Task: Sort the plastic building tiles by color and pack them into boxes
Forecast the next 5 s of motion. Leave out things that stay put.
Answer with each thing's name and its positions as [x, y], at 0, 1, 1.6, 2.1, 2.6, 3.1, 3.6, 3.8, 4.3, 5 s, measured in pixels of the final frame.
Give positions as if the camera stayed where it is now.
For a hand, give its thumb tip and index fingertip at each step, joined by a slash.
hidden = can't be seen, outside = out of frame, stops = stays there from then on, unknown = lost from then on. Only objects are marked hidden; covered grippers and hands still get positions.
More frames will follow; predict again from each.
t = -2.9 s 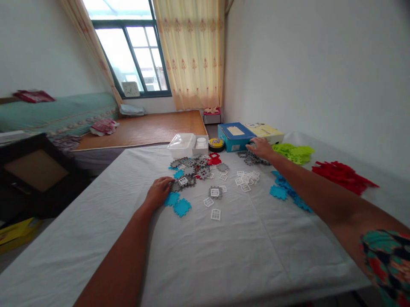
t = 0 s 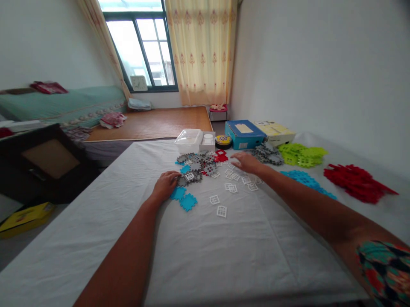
blue square tile: [284, 193] [284, 193] [284, 193] [291, 190] [297, 192] stops
right hand: [231, 164]/[230, 159] [240, 176]/[237, 170] [288, 181]/[285, 174] [285, 195]/[279, 186] [229, 189]/[227, 183] [244, 172]/[243, 172] [238, 173]/[233, 165] [240, 171]/[234, 165] [235, 182]/[233, 180] [247, 171]/[240, 168]

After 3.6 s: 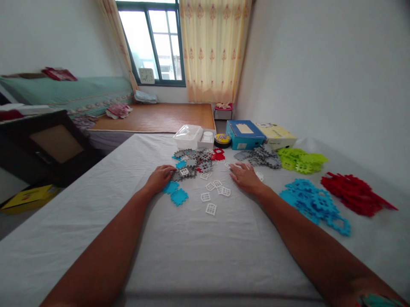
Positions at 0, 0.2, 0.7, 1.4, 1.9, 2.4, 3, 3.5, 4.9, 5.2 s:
white window tile: [220, 190] [220, 190] [220, 190] [220, 190] [220, 190] [220, 190] [220, 190] [220, 190] [235, 173] hidden
white window tile: [217, 183] [217, 183] [217, 183] [217, 183] [217, 183] [217, 183] [213, 189] [232, 178] hidden hidden
white window tile: [226, 192] [226, 192] [226, 192] [226, 192] [218, 191] [235, 178] hidden hidden hidden hidden
right hand: [232, 174]/[229, 165] [234, 171]/[230, 165] [228, 182]/[227, 180] [241, 173]/[235, 169] [218, 193]/[212, 188] [227, 178]/[226, 179] [215, 195]/[212, 190] [228, 178]/[224, 177] [238, 173]/[233, 170] [216, 195]/[206, 188]

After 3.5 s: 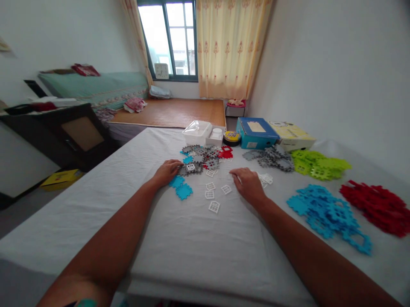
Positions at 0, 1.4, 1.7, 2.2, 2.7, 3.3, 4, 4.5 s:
white window tile: [209, 194] [209, 194] [209, 194] [209, 194] [209, 194] [209, 194] [224, 187] [242, 173]
white window tile: [210, 186] [210, 186] [209, 187] [221, 188] [222, 188] [239, 176] hidden hidden
white window tile: [226, 189] [241, 173] hidden hidden hidden hidden hidden hidden
right hand: [234, 177]/[230, 175] [245, 173]/[240, 169] [220, 193]/[211, 185] [224, 190]/[222, 190] [224, 191]/[221, 188] [238, 177]/[232, 173] [225, 191]/[222, 190] [247, 172]/[242, 169]

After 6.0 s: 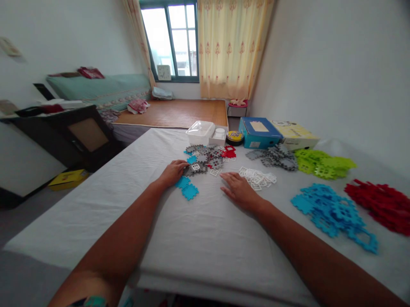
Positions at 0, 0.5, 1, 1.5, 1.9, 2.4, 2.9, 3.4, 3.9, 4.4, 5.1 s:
blue square tile: [190, 192] [190, 192] [201, 194] [206, 191] stops
gray frame tile: hidden hidden hidden [201, 168] [214, 186] [247, 158] [249, 155] hidden hidden hidden hidden
gray tile: hidden hidden hidden hidden hidden hidden hidden [209, 174] [210, 174] [213, 177] [254, 150]
white window tile: [195, 167] [206, 173] hidden hidden hidden [205, 172] stops
left hand: [184, 169]/[190, 166] [198, 173]/[203, 170] [198, 167]/[201, 163] [200, 168]/[201, 165] [212, 184]/[214, 180] [198, 167]/[200, 165] [197, 167]/[199, 166] [201, 177]/[205, 171] [202, 170]/[204, 170] [201, 168]/[204, 168] [196, 168]/[202, 168]
right hand: [224, 187]/[220, 176] [213, 209]/[204, 196] [212, 213]/[203, 203] [215, 202]/[210, 198] [219, 187]/[217, 184] [251, 160]/[251, 158] [249, 155]/[246, 150] [223, 173]/[218, 173] [221, 177]/[215, 173] [217, 175]/[219, 173] [257, 152]/[261, 151]

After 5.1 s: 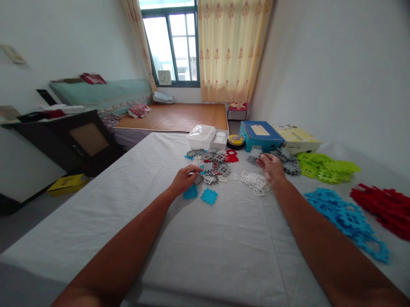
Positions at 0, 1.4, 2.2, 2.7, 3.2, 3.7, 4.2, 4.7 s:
gray tile: hidden [216, 185] [257, 158] hidden hidden hidden hidden hidden
gray frame tile: hidden hidden hidden hidden [215, 176] [214, 178] [218, 176] [257, 156]
left hand: [197, 174]/[203, 173] [210, 182]/[215, 184] [202, 177]/[210, 178] [199, 177]/[206, 177] [206, 185]/[211, 183] [206, 180]/[209, 174] [205, 179]/[207, 177] [202, 178]/[206, 177]
right hand: [259, 156]/[263, 155] [217, 177]/[215, 176] [259, 156]/[263, 154] [229, 176]/[226, 172] [222, 182]/[219, 175] [217, 186]/[215, 172] [222, 177]/[222, 177] [261, 156]/[265, 151]

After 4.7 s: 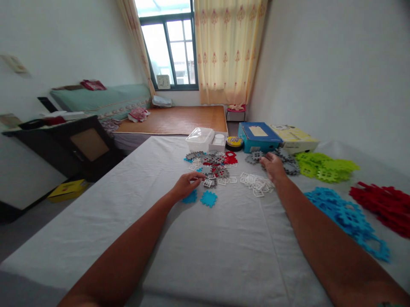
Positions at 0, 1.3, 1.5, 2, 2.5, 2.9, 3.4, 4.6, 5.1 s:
gray frame tile: hidden hidden [212, 182] [213, 181] [216, 180] [239, 161] [251, 161] stops
right hand: [260, 156]/[263, 151] [218, 189]/[213, 183] [218, 190]/[215, 188] [219, 183]/[219, 183] [221, 177]/[222, 178] [243, 160]/[244, 161] [254, 160]/[256, 160] [273, 159]/[274, 153] [221, 182]/[216, 173]

